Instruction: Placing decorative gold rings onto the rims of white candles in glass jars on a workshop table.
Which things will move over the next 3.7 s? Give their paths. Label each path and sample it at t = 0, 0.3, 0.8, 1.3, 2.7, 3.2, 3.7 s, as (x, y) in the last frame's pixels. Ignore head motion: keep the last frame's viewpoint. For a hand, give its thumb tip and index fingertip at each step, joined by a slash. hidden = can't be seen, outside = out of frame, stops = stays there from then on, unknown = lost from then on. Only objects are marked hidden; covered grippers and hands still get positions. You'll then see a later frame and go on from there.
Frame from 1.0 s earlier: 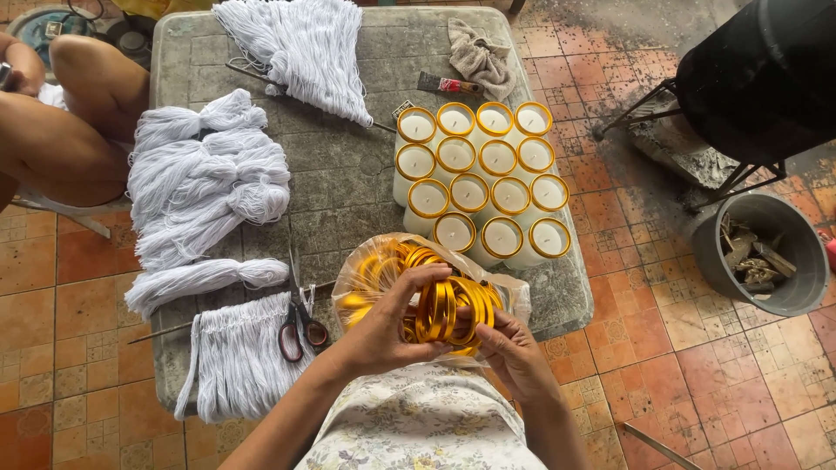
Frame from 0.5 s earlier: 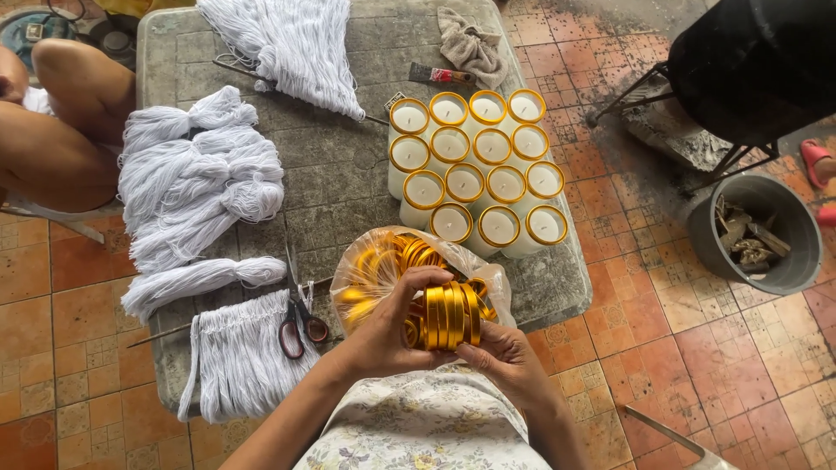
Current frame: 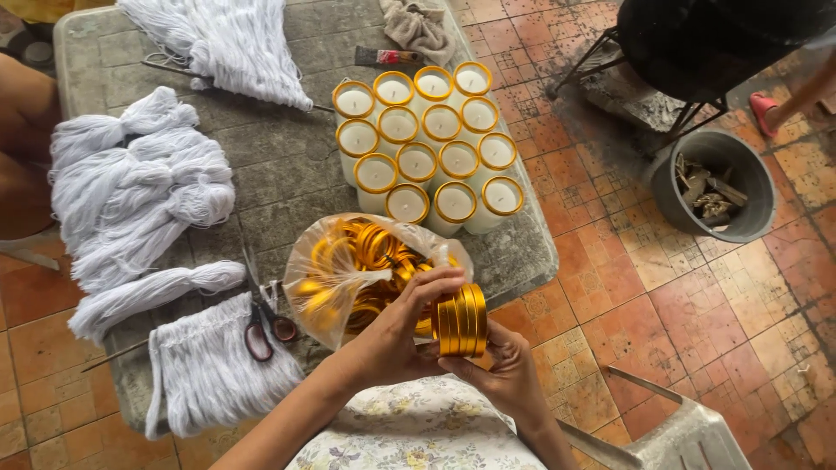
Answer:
stack of gold rings: (460, 321) (556, 285) (503, 250) (494, 254) (478, 255) (478, 255) hidden
loose bunch of gold rings: hidden hidden hidden hidden (335, 284) (348, 295) (433, 268)
left hand: (462, 362)/(461, 281) (487, 314)/(465, 230) (498, 271)/(489, 226) (497, 257)/(496, 222) (305, 278)/(305, 259) (327, 264)/(337, 249) (366, 263)/(345, 249)
right hand: (442, 361)/(443, 333) (536, 315)/(541, 290) (494, 265)/(498, 264) (503, 272)/(492, 265) (373, 309)/(373, 275) (376, 358)/(369, 245) (439, 290)/(436, 270)

